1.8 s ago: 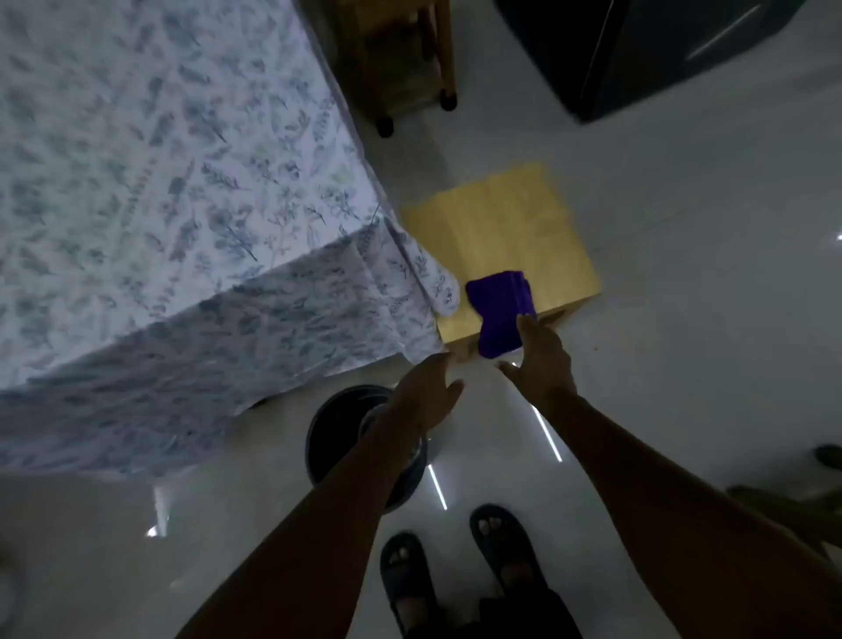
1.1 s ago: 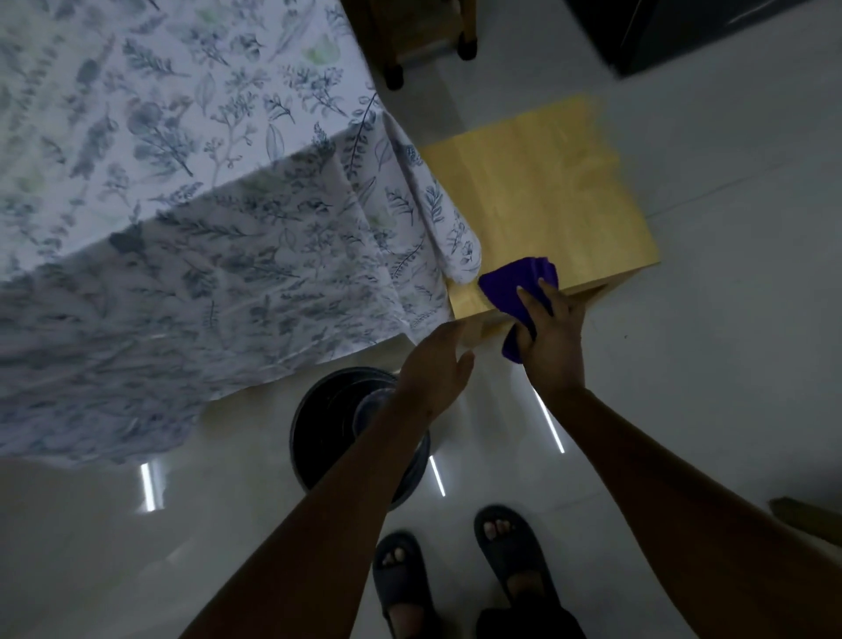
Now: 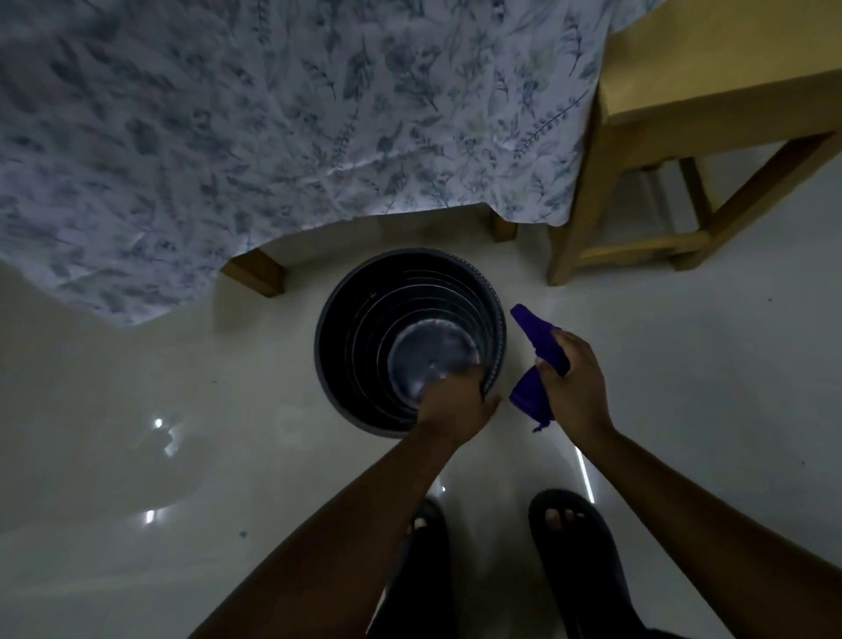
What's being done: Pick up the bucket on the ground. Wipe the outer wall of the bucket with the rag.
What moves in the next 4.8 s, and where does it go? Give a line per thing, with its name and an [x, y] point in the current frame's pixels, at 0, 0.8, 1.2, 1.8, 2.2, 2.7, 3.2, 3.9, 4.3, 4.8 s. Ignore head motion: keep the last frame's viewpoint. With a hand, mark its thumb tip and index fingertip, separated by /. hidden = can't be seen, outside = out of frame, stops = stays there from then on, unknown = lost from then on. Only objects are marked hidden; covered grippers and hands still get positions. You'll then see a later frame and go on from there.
purple rag: [541, 360] [499, 371] [478, 381] [492, 384] [488, 376] [487, 375] [484, 375] [461, 403] [477, 373] [477, 398]
black plastic bucket: [410, 343] [461, 398] [466, 393] [464, 394] [462, 397] [460, 403] [458, 405] [455, 406] [457, 392] [455, 400]
left hand: [499, 393]/[479, 380] [415, 348]/[419, 354] [412, 339]/[414, 345] [410, 339]/[412, 349] [409, 347]/[411, 354] [408, 345]/[409, 358] [406, 345]/[407, 358] [412, 327]/[412, 343] [409, 333]/[406, 343] [408, 332]/[404, 342]
right hand: [541, 362]/[553, 328] [498, 361]/[504, 332] [462, 364]/[465, 330] [481, 367]/[480, 337] [480, 337]/[482, 320] [469, 327]/[471, 317] [461, 326]/[465, 315] [444, 395]/[441, 355] [461, 350]/[468, 322] [460, 386]/[469, 351]

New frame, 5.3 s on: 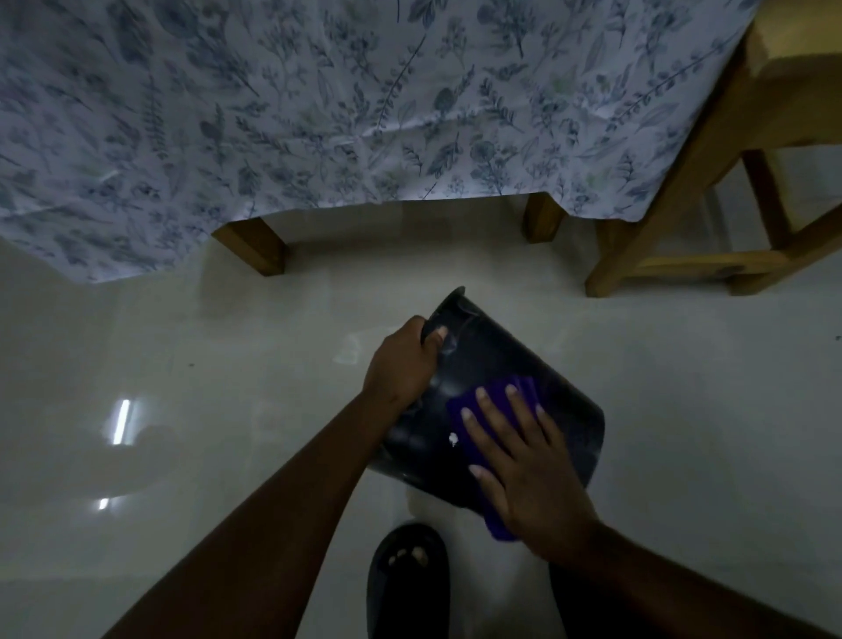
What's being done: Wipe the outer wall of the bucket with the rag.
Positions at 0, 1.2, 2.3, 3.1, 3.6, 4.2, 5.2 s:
purple rag: [501, 448] [525, 398] [509, 448] [543, 409] [517, 391] [514, 396] [522, 406]
right hand: [475, 459]/[472, 404] [509, 364]/[509, 322] [481, 458]/[471, 407] [531, 338]/[538, 322] [498, 363]/[506, 322] [492, 374]/[491, 332] [485, 398]/[480, 354]

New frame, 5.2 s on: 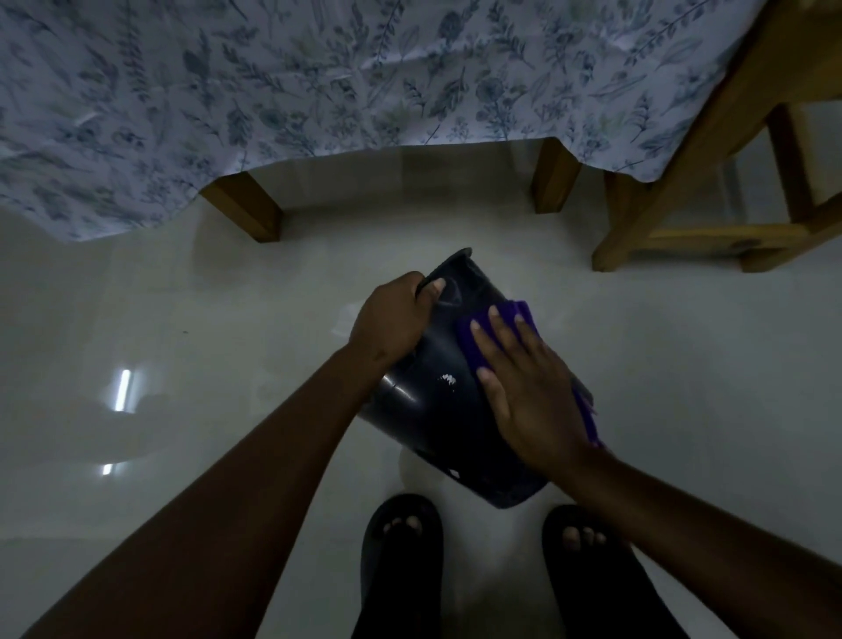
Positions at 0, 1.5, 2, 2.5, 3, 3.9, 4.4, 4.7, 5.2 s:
purple rag: [524, 377] [505, 365] [502, 364] [513, 378] [490, 399] [524, 349] [518, 393] [516, 393] [519, 407]
right hand: [485, 368]/[482, 323] [489, 324]/[482, 291] [481, 338]/[471, 303] [468, 394]/[453, 349] [453, 430]/[428, 389] [489, 332]/[501, 292] [482, 391]/[493, 341] [468, 388]/[489, 330] [483, 423]/[484, 363]

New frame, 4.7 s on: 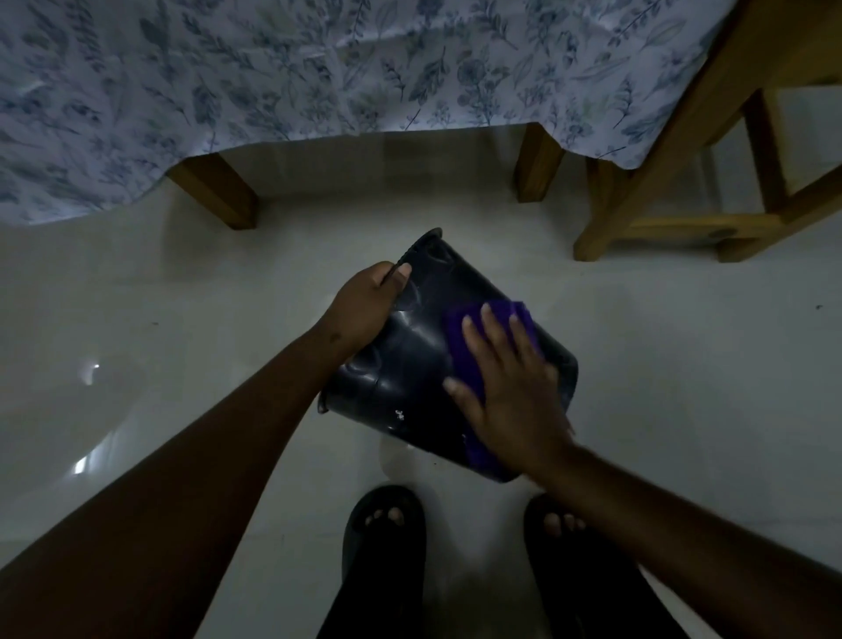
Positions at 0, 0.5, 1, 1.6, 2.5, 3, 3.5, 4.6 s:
purple rag: [497, 382] [501, 396] [487, 383] [511, 344] [493, 359] [496, 346] [504, 334] [508, 338]
black plastic bucket: [445, 360] [446, 365] [452, 364] [467, 350] [462, 350] [465, 343] [465, 350] [459, 369]
left hand: [404, 261]/[407, 291] [411, 260]/[403, 295] [418, 254]/[412, 286] [422, 259]/[415, 291] [416, 258]/[410, 288] [422, 248]/[418, 276] [419, 255]/[417, 284] [432, 255]/[422, 285]
right hand: [448, 378]/[470, 318] [464, 412]/[465, 352] [448, 397]/[446, 342] [478, 334]/[476, 293] [457, 375]/[442, 332] [462, 352]/[452, 308] [474, 326]/[469, 286] [495, 311]/[493, 278]

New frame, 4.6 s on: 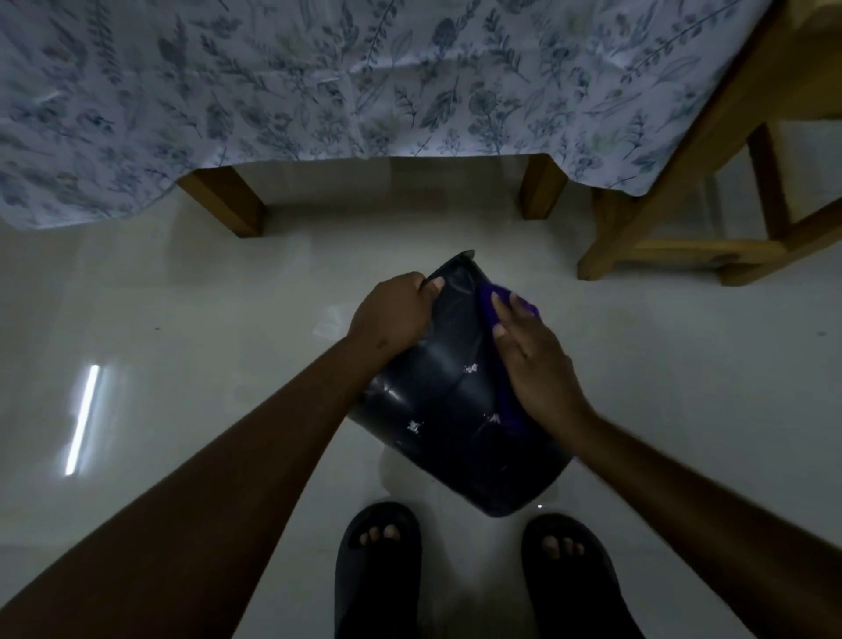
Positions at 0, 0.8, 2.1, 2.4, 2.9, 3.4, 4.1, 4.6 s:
purple rag: [512, 356] [514, 378] [511, 365] [497, 413] [498, 422] [494, 415] [513, 355] [500, 358]
left hand: [438, 271]/[427, 300] [436, 273]/[425, 300] [419, 271]/[413, 300] [423, 273]/[415, 303] [417, 280]/[408, 311] [422, 276]/[413, 306] [420, 270]/[414, 299] [433, 271]/[427, 297]
right hand: [500, 329]/[498, 295] [481, 378]/[476, 335] [489, 345]/[486, 306] [461, 435]/[446, 386] [448, 444]/[459, 381] [458, 436]/[446, 382] [496, 336]/[495, 297] [472, 350]/[469, 307]

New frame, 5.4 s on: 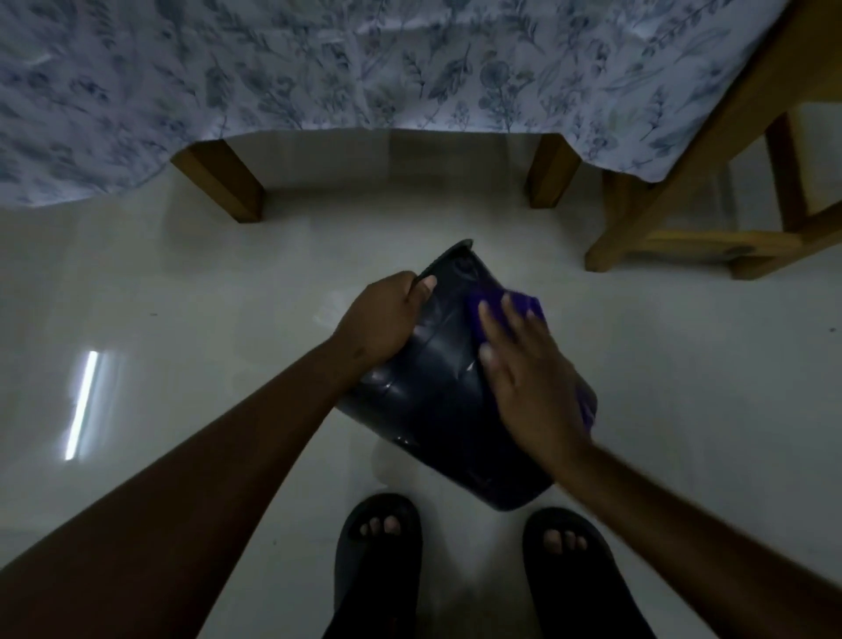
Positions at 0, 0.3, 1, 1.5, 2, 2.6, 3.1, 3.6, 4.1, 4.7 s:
purple rag: [522, 360] [523, 347] [506, 400] [507, 410] [507, 399] [517, 354] [525, 346] [523, 344] [551, 342] [536, 336]
black plastic bucket: [464, 378] [470, 365] [472, 380] [479, 385] [478, 381] [477, 384] [478, 378] [476, 379] [489, 366] [486, 367]
left hand: [430, 273]/[419, 307] [433, 265]/[425, 295] [442, 265]/[427, 296] [454, 267]/[442, 297] [442, 273]/[433, 306] [438, 275]/[431, 309] [439, 270]/[432, 303] [439, 271]/[431, 306] [436, 307]/[436, 319] [449, 273]/[444, 299]
right hand: [488, 350]/[486, 307] [499, 321]/[493, 287] [464, 423]/[450, 375] [462, 441]/[444, 394] [469, 427]/[449, 381] [499, 328]/[492, 294] [502, 320]/[502, 286] [495, 324]/[499, 287] [535, 312]/[534, 275] [515, 315]/[519, 272]

